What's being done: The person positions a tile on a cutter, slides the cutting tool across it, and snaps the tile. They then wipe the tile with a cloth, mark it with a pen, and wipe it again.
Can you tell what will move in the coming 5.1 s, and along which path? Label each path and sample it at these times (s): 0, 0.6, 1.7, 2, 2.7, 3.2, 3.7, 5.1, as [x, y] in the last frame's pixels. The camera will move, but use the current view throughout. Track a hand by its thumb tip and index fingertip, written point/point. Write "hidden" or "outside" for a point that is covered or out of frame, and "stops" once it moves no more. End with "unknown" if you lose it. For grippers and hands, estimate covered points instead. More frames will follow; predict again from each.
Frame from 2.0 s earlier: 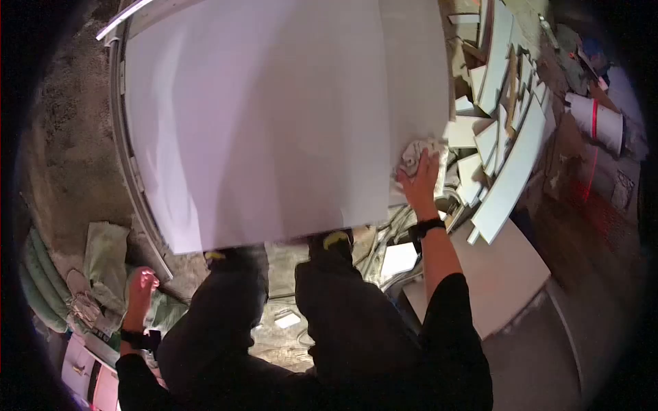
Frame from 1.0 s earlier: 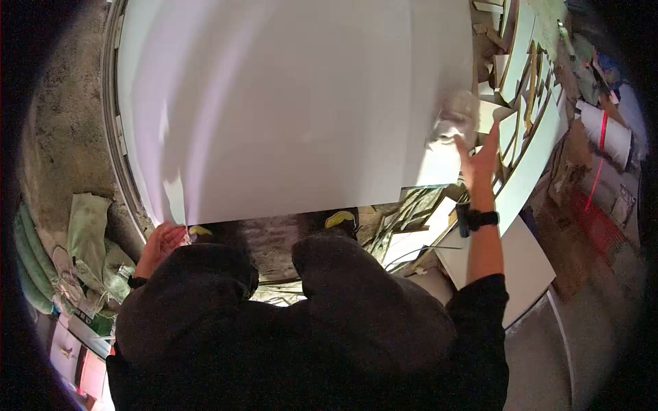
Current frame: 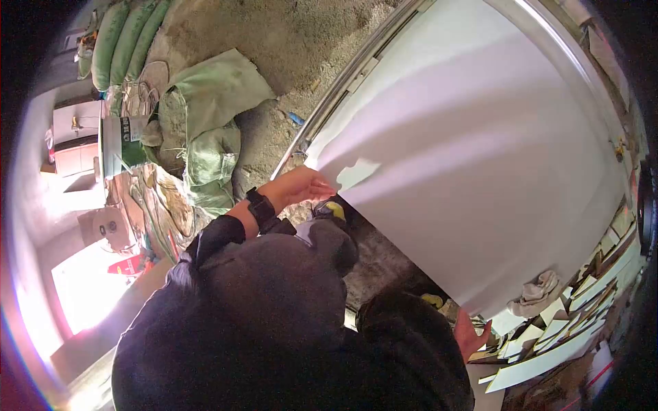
large white tile: [478, 154] [477, 159] [468, 143] stops
metal ruler bar with yellow cutting head: [571, 51] [571, 51] [571, 51] [569, 59] [582, 101] [565, 219] [545, 233] [543, 235]
left hand: [326, 179]/[331, 183] [326, 170]/[331, 178] [236, 172]/[233, 162] [197, 192]/[193, 181] [242, 156]/[241, 134] [275, 137]/[274, 122] [293, 139]/[284, 128] [331, 139]/[317, 116]
right hand: [492, 320]/[471, 303] [496, 315]/[478, 301] [618, 168]/[612, 166] [621, 152]/[617, 152] [620, 189]/[622, 199] [582, 269]/[588, 271] [566, 290]/[573, 288] [563, 290]/[573, 290]

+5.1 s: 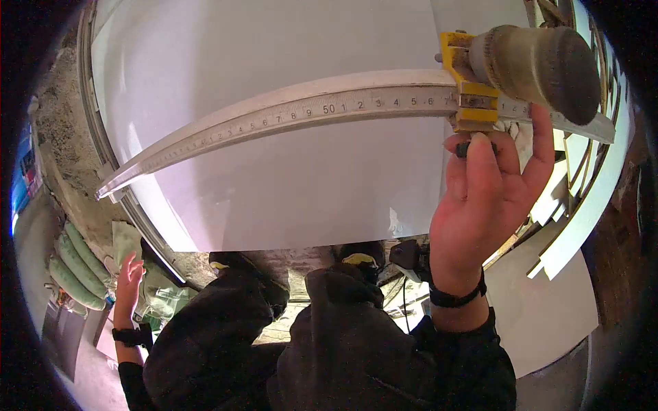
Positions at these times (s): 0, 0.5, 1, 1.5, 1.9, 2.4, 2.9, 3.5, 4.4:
metal ruler bar with yellow cutting head: [314, 104] [316, 105] [305, 109] [324, 120] [289, 101] outside outside hidden hidden
left hand: [138, 267]/[134, 253] [141, 265]/[138, 253] [108, 223]/[95, 208] [102, 199]/[95, 189] [89, 185]/[85, 184] [68, 140]/[59, 140] [97, 190]/[84, 178] [106, 293]/[96, 278] outside
right hand: [478, 146]/[526, 107] [465, 130]/[515, 103] [466, 130]/[507, 102] [460, 125]/[502, 96] [465, 70]/[508, 50] unknown

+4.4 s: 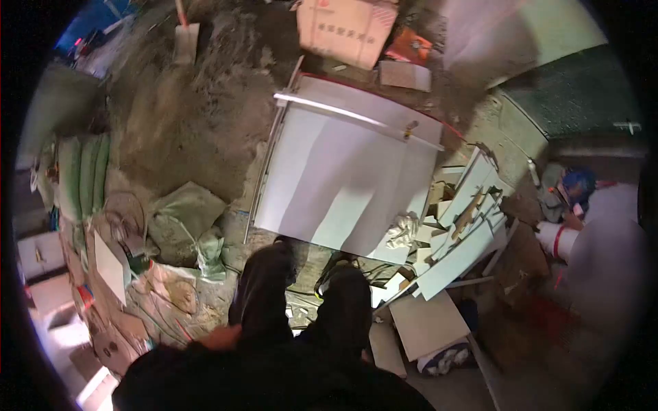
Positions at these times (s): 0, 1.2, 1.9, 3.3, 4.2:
crumpled off-white cloth: [402, 231] [402, 231] [402, 231] [376, 196] [379, 218]
left hand: [239, 340]/[237, 332] [248, 201]/[235, 191] [250, 205]/[239, 196] [247, 212]/[243, 209] [264, 198]/[261, 191]
right hand: [363, 350]/[369, 343] [379, 199]/[390, 199] [374, 207]/[387, 206] [387, 188]/[382, 188] [382, 221]/[390, 222]

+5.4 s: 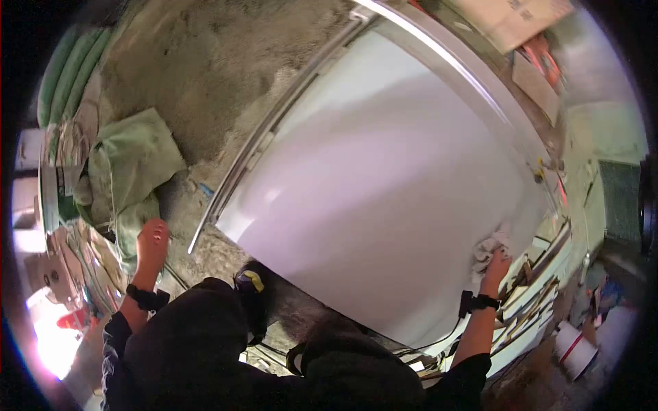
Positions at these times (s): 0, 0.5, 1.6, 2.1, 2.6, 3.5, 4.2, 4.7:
crumpled off-white cloth: [490, 252] [504, 226] [505, 217] [504, 212] [503, 218] [497, 267] stops
metal ruler bar with yellow cutting head: [478, 87] [478, 87] [478, 87] [478, 87] [478, 87] [456, 116] [451, 121] [457, 130]
left hand: [166, 233]/[165, 225] [162, 222]/[163, 222] [414, 118]/[419, 87] [410, 115]/[413, 82] [411, 117]/[417, 84] [348, 5]/outside outside outside
right hand: [498, 250]/[501, 249] [513, 236]/[516, 233] [493, 200]/[515, 200] [490, 197]/[512, 196] [494, 210]/[513, 207] [535, 197]/[547, 199] [502, 191]/[522, 194] [498, 191]/[517, 192]

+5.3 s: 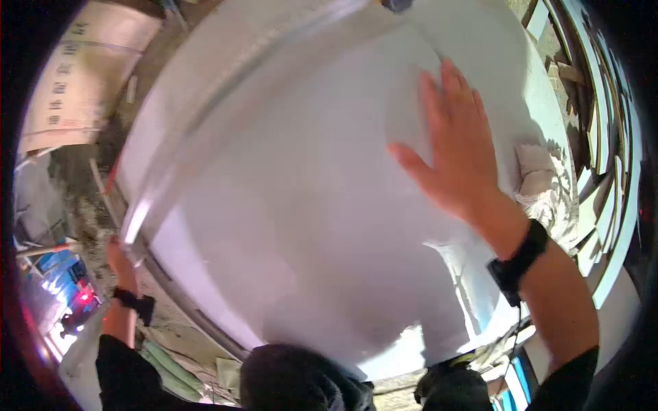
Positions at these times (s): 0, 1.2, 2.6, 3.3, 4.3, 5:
metal ruler bar with yellow cutting head: [257, 51] [243, 100] [265, 169] [261, 169] [259, 166] [288, 217]
left hand: [115, 241]/[116, 233] [126, 248]/[123, 241] [138, 258]/[137, 251] [122, 249]/[139, 248] [129, 252]/[139, 256] [147, 279]/[156, 278]
right hand: [412, 137]/[439, 70] outside [364, 5]/outside outside/[396, 14] [359, 1]/[384, 5] [411, 65]/[435, 42]

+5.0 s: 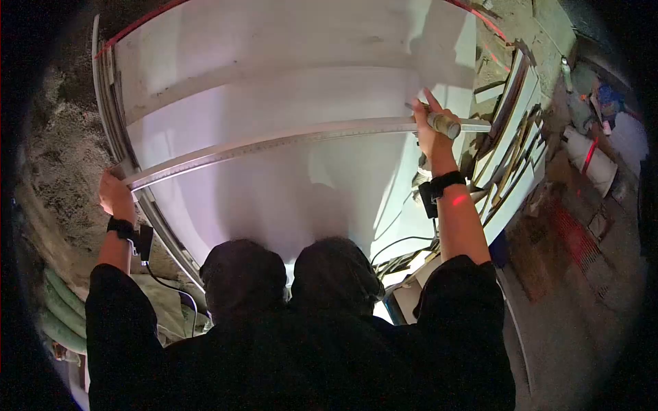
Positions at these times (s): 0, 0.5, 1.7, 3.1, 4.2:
metal ruler bar with yellow cutting head: [303, 135] [314, 193] [326, 279] [297, 252] [323, 230]
left hand: [108, 169]/[112, 170] [130, 216]/[132, 214] [194, 291]/[187, 286] [205, 356]/[193, 359] [231, 361]/[212, 355]
right hand: [413, 102]/[425, 93] [411, 162]/[425, 145] [388, 262]/[402, 249] [436, 120]/[439, 122] [429, 223]/[449, 211]

